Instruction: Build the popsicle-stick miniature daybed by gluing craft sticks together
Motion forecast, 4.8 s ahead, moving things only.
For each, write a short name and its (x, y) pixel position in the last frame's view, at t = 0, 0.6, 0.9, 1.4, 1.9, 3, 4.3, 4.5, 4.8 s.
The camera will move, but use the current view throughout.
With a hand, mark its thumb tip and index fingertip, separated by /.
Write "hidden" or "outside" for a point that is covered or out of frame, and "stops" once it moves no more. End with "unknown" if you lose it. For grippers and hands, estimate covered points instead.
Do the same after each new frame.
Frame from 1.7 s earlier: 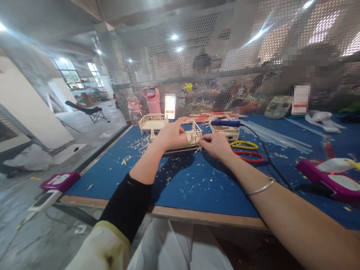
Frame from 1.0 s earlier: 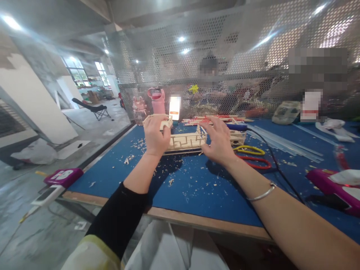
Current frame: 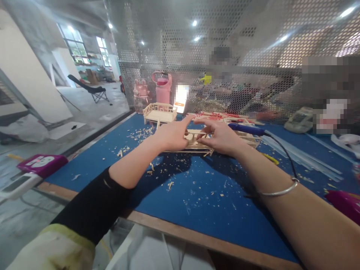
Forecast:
short wooden stick piece: (193, 137) (193, 137) (193, 138) (193, 137) hidden (206, 135) stops
left hand: (185, 142)/(194, 116) (184, 143)/(194, 118) (183, 143)/(195, 119) (183, 141)/(198, 116) (191, 111)/(194, 101) (189, 141)/(203, 116) (195, 138)/(203, 120) stops
right hand: (199, 140)/(191, 124) (198, 142)/(192, 127) (199, 142)/(191, 127) (202, 142)/(192, 125) (245, 107)/(231, 125) (219, 146)/(213, 135) (216, 146)/(211, 136) (216, 145)/(211, 135) (215, 144)/(210, 133)

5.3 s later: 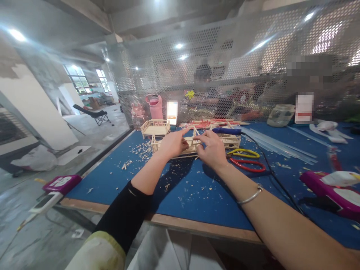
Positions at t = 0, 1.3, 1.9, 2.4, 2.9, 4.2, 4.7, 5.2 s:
short wooden stick piece: (190, 139) (159, 130) (163, 131) (161, 131) hidden hidden hidden hidden
short wooden stick piece: hidden hidden hidden hidden hidden hidden (147, 162) (170, 146)
left hand: (185, 145)/(189, 130) (156, 134)/(158, 120) (166, 133)/(167, 122) (164, 129)/(164, 124) (119, 126)/(130, 130) (151, 164)/(150, 167) (144, 161)/(146, 166) (173, 146)/(174, 138)
right hand: (200, 145)/(192, 140) (195, 149)/(187, 147) (201, 145)/(200, 142) (212, 132)/(220, 145) (224, 136)/(223, 128) (218, 136)/(215, 130) (217, 137)/(215, 130) (200, 139)/(198, 142)

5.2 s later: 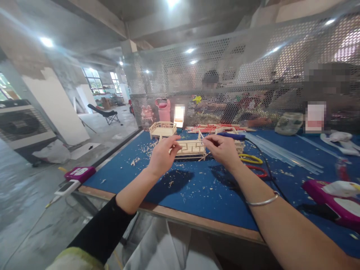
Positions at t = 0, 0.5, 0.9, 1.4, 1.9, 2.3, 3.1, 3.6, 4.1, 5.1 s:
short wooden stick piece: (176, 146) (192, 161) (197, 168) (190, 166) (196, 144) (192, 143) (193, 143) (193, 143) (194, 142) (196, 142)
left hand: (179, 146)/(180, 139) (192, 162)/(194, 161) (185, 167)/(185, 170) (189, 166)/(188, 169) (175, 128)/(178, 123) (182, 142)/(190, 131) (189, 145)/(193, 129) stops
right hand: (204, 141)/(202, 144) (195, 167)/(194, 167) (199, 172)/(200, 173) (191, 169)/(192, 171) (197, 145)/(196, 149) (196, 145)/(194, 147) (197, 146)/(193, 145) (197, 146)/(193, 147) (201, 144)/(196, 143) (209, 141)/(204, 139)

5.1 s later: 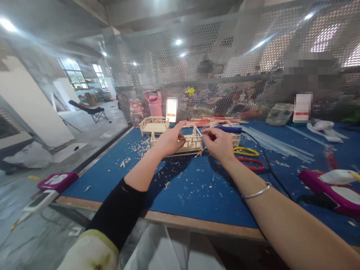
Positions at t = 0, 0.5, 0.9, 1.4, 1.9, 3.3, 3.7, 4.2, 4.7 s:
red-handled pliers: (246, 163) (246, 163) (246, 163) (246, 163) (246, 163) hidden (239, 159) (250, 164) (250, 164)
short wooden stick piece: hidden hidden hidden hidden hidden hidden (155, 162) (190, 143) (194, 139)
left hand: (183, 141)/(187, 122) (184, 142)/(187, 122) (185, 141)/(187, 122) (184, 141)/(187, 122) (178, 144)/(187, 121) (147, 162)/(152, 161) (154, 166)/(156, 170) (191, 151)/(192, 140) (192, 141)/(195, 132)
right hand: (205, 136)/(200, 134) (205, 138)/(198, 137) (192, 142)/(186, 141) stops

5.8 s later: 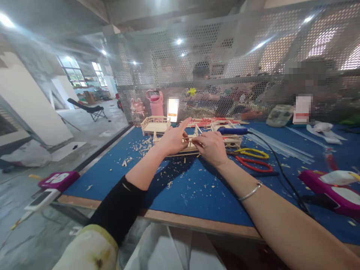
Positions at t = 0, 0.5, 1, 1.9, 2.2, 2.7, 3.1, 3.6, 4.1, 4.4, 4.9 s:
long thin wooden stick: (202, 153) (202, 153) (202, 153) (202, 153) (202, 153) (202, 153) (202, 153) (202, 153) (201, 152) (200, 158) (204, 161)
short wooden stick piece: (190, 139) (194, 136) (194, 136) (183, 161) stops
left hand: (187, 142)/(190, 119) (186, 141)/(189, 118) (186, 140)/(189, 118) (167, 124)/(171, 110) (168, 129)/(171, 116) (168, 129)/(172, 117) (167, 129)/(171, 118) (162, 132)/(162, 126) (169, 138)/(169, 140) (166, 133)/(168, 136) (166, 138)/(167, 140)
right hand: (193, 140)/(192, 143) (203, 139)/(197, 135) (202, 137)/(197, 135) (194, 143)/(189, 142) (194, 143)/(189, 143) (194, 144)/(189, 142) (209, 133)/(205, 133) (234, 133)/(238, 137) (206, 151)/(203, 152) (206, 155)/(204, 157) (213, 163)/(214, 165)

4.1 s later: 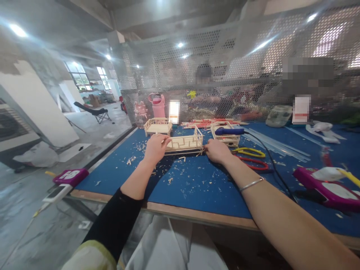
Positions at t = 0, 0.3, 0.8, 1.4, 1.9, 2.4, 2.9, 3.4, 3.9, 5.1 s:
dark blue-handled cutters: (242, 183) (242, 183) (242, 183) (242, 183) (242, 183) (242, 183) (242, 183) (242, 183) (242, 183) (277, 159)
long thin wooden stick: (201, 151) (199, 157) (202, 159) (193, 144) (190, 140) (190, 142) (188, 143) (193, 146) (192, 152) (201, 181)
left hand: (170, 139)/(171, 141) (167, 134)/(169, 137) (167, 138)/(169, 140) (170, 137)/(172, 133) (178, 141)/(186, 127) (183, 138)/(186, 131) (181, 145)/(184, 142) (191, 149)/(192, 149) (191, 155)/(193, 164) (202, 163)/(201, 165)
right hand: (206, 151)/(202, 152) (205, 155)/(203, 156) (211, 161)/(212, 163) (198, 144)/(196, 146) (197, 141)/(196, 143) (196, 141)/(195, 143) (196, 141)/(195, 144) (194, 146)/(192, 148) (261, 187)/(241, 168) (268, 162)/(259, 149)

